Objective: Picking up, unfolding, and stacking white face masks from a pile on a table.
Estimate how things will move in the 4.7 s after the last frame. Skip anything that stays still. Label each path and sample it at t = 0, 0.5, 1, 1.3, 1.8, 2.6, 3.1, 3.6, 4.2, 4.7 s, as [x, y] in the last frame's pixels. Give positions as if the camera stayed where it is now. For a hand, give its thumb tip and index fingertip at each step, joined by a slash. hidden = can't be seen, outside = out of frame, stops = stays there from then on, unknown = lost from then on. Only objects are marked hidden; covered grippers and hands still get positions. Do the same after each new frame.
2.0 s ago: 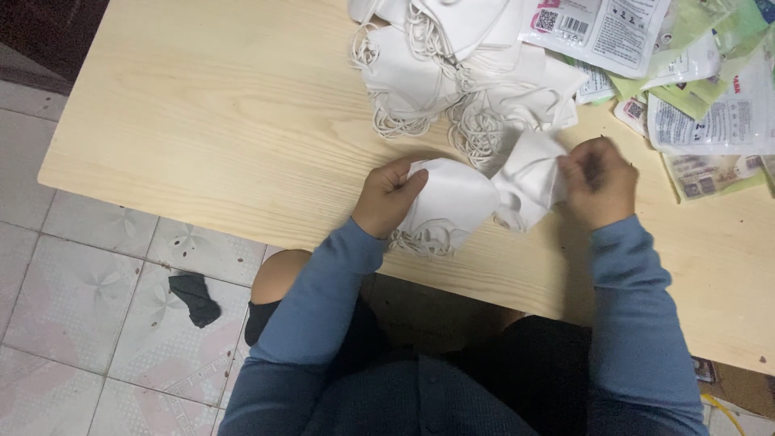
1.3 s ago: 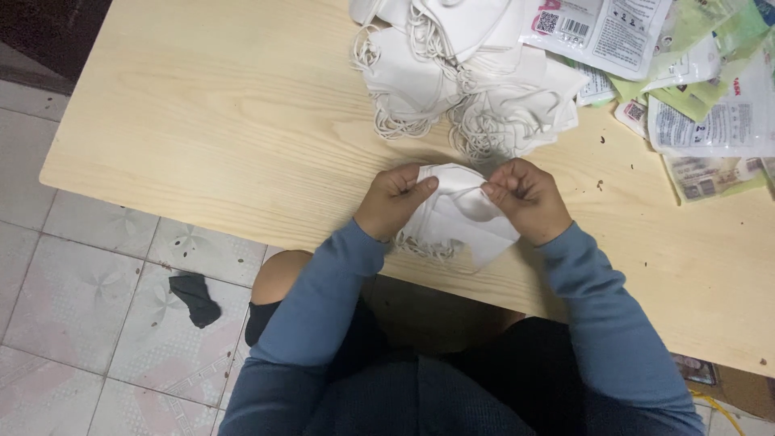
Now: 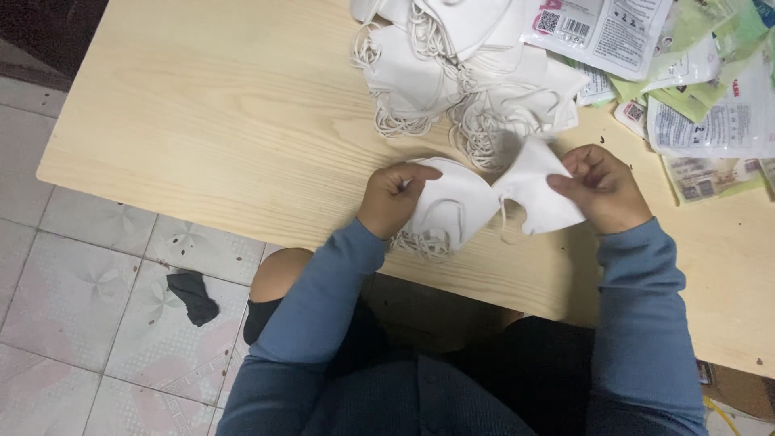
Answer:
bunch of white face masks: [446, 206] [437, 208] [401, 163] [329, 135] [335, 119] [431, 210] [451, 203] [448, 211] [438, 213] [441, 224]
small stack of white face masks: hidden hidden hidden [401, 65] [414, 84] [543, 208] [542, 198] [550, 167] stops
white face mask: [535, 189] [474, 211] hidden hidden hidden hidden hidden hidden hidden hidden
white face mask: hidden hidden hidden hidden hidden hidden hidden [532, 198] [485, 225] [464, 223]
left hand: [422, 178]/[437, 177] [441, 170]/[443, 168] [351, 140]/[355, 140] [275, 127]/[283, 128] [279, 126]/[287, 128] [407, 177]/[402, 182] [440, 164]/[447, 156] [430, 172]/[439, 177] [437, 170]/[446, 176] [447, 182]/[453, 190]
right hand: [549, 181]/[565, 173] [486, 203]/[495, 177] [466, 151]/[473, 144] [415, 100]/[448, 71] [455, 94]/[489, 53] [538, 180]/[550, 160] [536, 179]/[552, 166] [546, 175]/[552, 168] [499, 188]/[505, 180] [480, 185]/[484, 181]

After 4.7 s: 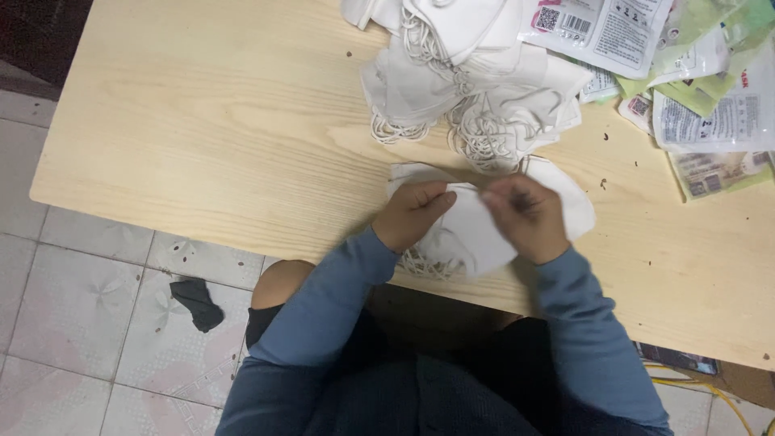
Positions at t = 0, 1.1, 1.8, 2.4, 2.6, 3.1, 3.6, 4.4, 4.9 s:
bunch of white face masks: [446, 233] [457, 223] [446, 234] [467, 226] [463, 224] [458, 224] [458, 224] [452, 225] [446, 232]
white face mask: hidden [540, 202] [478, 232] [475, 226] hidden hidden hidden hidden hidden
white face mask: hidden hidden hidden hidden hidden [537, 199] [537, 198] [547, 208] [479, 228]
left hand: [450, 190]/[457, 198] [436, 182]/[447, 182] [449, 190]/[462, 191] [444, 196]/[450, 197] [432, 191]/[440, 189] [444, 183]/[456, 173] [443, 184]/[455, 172] [442, 192]/[454, 182] [451, 189]/[462, 178]
right hand: [485, 193]/[489, 190] [545, 193]/[560, 179] [466, 234]/[479, 204] [500, 202]/[514, 185] [530, 191]/[560, 164] [541, 199]/[562, 167] [544, 201]/[572, 167] [559, 196]/[560, 182] [487, 206]/[485, 191]

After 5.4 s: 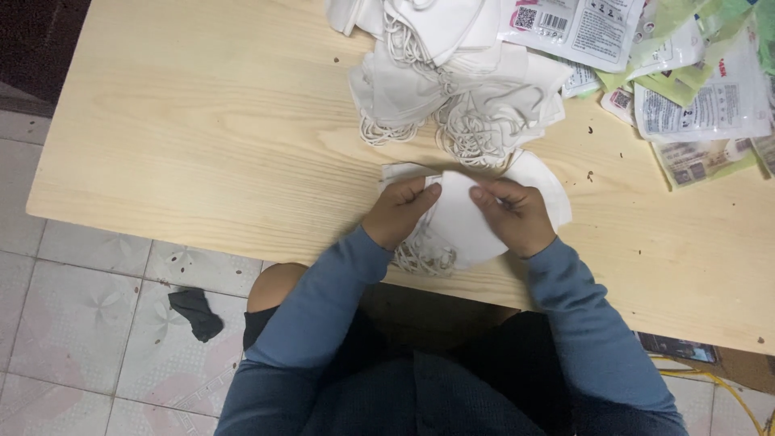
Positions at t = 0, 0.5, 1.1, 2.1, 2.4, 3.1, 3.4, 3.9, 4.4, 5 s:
bunch of white face masks: [441, 225] [442, 227] [455, 218] [455, 220] [450, 221] [451, 222] [450, 222] [453, 222] [451, 219] [455, 224]
white face mask: hidden hidden [523, 196] [518, 195] [529, 192] [456, 219] hidden hidden hidden hidden
white face mask: hidden hidden hidden hidden hidden [521, 194] [521, 194] [523, 194] [536, 194] [467, 221]
right hand: [471, 192]/[469, 182] [480, 196]/[481, 198] [527, 188]/[545, 158] [528, 195]/[536, 183] [549, 177]/[563, 166] [525, 184]/[534, 163] [534, 194]/[553, 168] [536, 192]/[554, 173] [560, 167]/[571, 166] [487, 190]/[491, 186]

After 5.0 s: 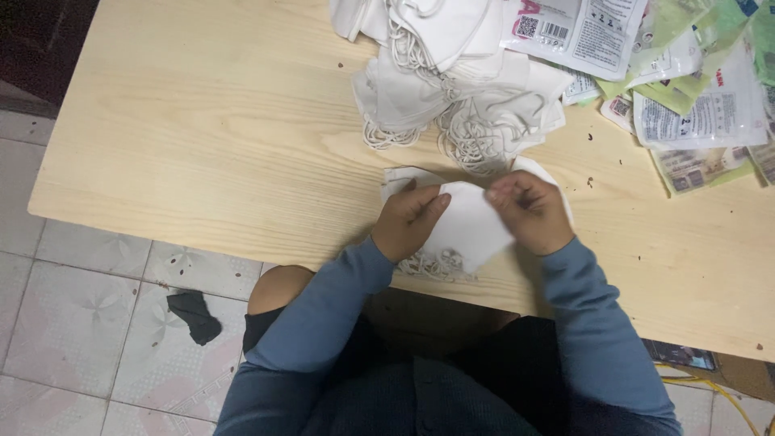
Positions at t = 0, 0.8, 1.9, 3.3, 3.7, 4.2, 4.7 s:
bunch of white face masks: [458, 226] [459, 223] [407, 156] [448, 197] [456, 204] [456, 227] [463, 229]
thick stack of white face masks: hidden hidden [434, 232] [521, 157] [526, 161] stops
white face mask: [540, 179] [535, 190] [409, 154] hidden hidden hidden hidden
white face mask: hidden hidden hidden [542, 162] [541, 212] [479, 233] [471, 229]
left hand: [446, 196]/[457, 194] [441, 196]/[445, 187] [361, 138]/[372, 131] [419, 178]/[429, 174] [432, 185]/[443, 187] [448, 198]/[460, 203] [452, 198]/[459, 203]
right hand: [489, 194]/[493, 189] [562, 179]/[571, 172] [447, 223]/[465, 183] [540, 169]/[567, 132] [537, 210]/[554, 189] [468, 233]/[477, 212] [455, 227]/[469, 201]

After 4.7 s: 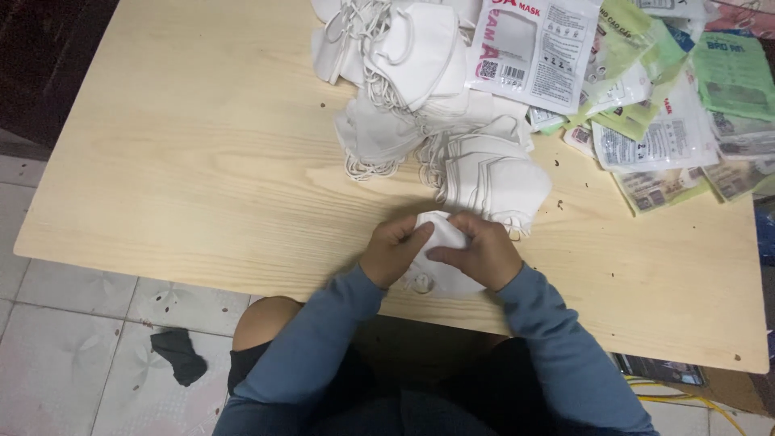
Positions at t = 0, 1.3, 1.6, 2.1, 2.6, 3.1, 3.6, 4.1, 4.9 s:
bunch of white face masks: [441, 254] [431, 242] [429, 241] [427, 238] [426, 244] [442, 252] [439, 250] [443, 247] [440, 253]
white face mask: hidden [512, 198] [508, 197] [514, 200] [474, 248] [454, 253] hidden hidden hidden
left hand: [429, 226]/[436, 230] [408, 220]/[415, 221] [406, 220]/[413, 219] [399, 216]/[406, 214] [413, 213]/[422, 209] [424, 220]/[432, 217] [423, 220]/[432, 216] [418, 216]/[427, 213] [423, 225]/[429, 224]
right hand: [433, 252]/[444, 227] [533, 190]/[540, 177] [531, 189]/[534, 182] [546, 187]/[552, 190] [487, 213]/[491, 209] [464, 217]/[467, 215] [453, 218]/[456, 213] [477, 221]/[481, 218] [510, 197]/[539, 156]

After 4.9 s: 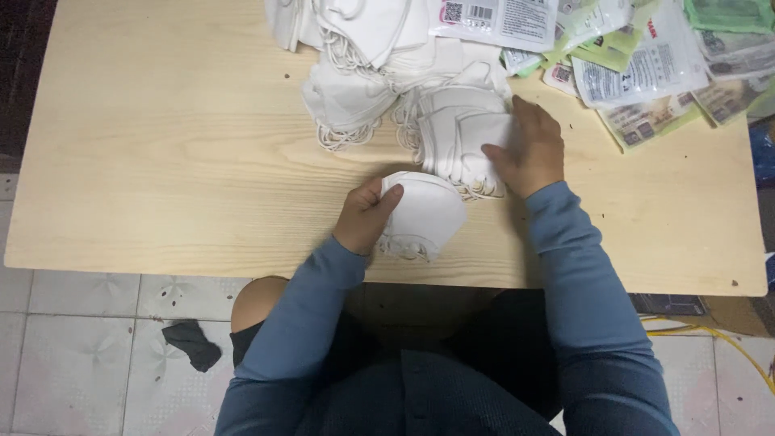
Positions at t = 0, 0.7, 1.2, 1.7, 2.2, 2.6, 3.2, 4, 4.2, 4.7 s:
bunch of white face masks: [423, 213] [405, 210] [425, 214] [419, 211] [410, 213] [426, 214] [426, 212] [418, 208] stops
white face mask: [484, 148] [453, 200] [430, 211] hidden hidden hidden hidden hidden hidden hidden
white face mask: hidden hidden [475, 143] [478, 146] [449, 205] [434, 211] hidden hidden hidden hidden
white face mask: hidden hidden hidden hidden hidden hidden [466, 143] [473, 176] [493, 174] [502, 186]
left hand: [402, 186]/[409, 185] [399, 183]/[405, 175] [401, 184]/[409, 179] [394, 181]/[402, 176] [392, 183]/[401, 196] [398, 188]/[405, 194] [397, 185]/[407, 184] [385, 182]/[395, 183] stops
right hand: [489, 147]/[515, 99] [466, 174]/[468, 165] [468, 145]/[485, 118] [494, 137]/[501, 123] [455, 181]/[459, 172] [440, 173]/[447, 161] [471, 152]/[491, 120] [486, 157]/[491, 151] [508, 157]/[506, 146] [517, 163]/[505, 154]

